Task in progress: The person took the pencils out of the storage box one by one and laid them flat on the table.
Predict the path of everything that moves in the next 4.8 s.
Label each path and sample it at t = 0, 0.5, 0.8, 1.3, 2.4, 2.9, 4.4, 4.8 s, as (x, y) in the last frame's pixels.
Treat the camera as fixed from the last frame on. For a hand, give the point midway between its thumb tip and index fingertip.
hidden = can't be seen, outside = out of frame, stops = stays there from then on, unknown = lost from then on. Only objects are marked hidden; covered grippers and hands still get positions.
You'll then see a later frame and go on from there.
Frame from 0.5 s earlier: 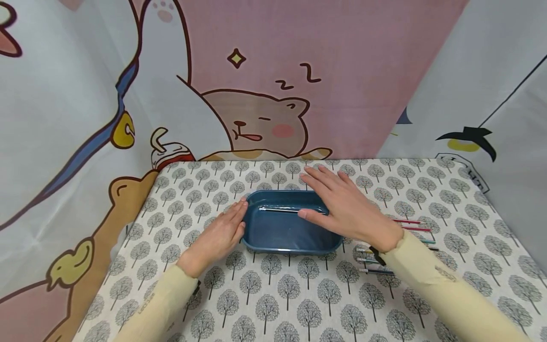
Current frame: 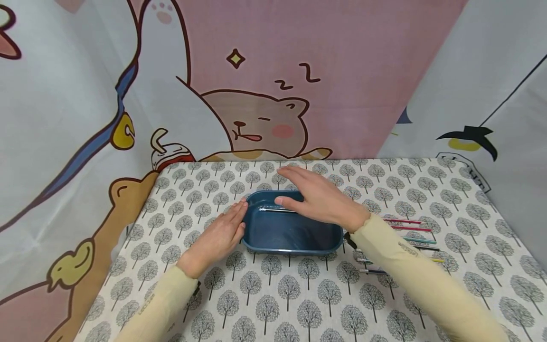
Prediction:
black pencil with silver end: (289, 211) (289, 211) (289, 211) (289, 211) (273, 210) (277, 218) (281, 205) (284, 198)
right hand: (282, 185) (268, 192) (264, 199) (267, 207) (273, 218) (278, 220) (275, 203) (278, 198)

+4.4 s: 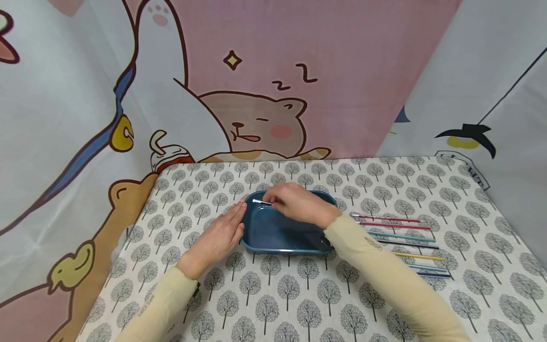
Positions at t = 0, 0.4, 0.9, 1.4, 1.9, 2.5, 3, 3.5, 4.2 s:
black pencil with silver end: (275, 205) (277, 198) (286, 192) (309, 185) (333, 184) (355, 186) (367, 193) (371, 201) (373, 208)
right hand: (274, 203) (276, 198) (287, 191) (310, 185) (333, 183) (356, 185) (366, 191) (368, 202) (369, 209)

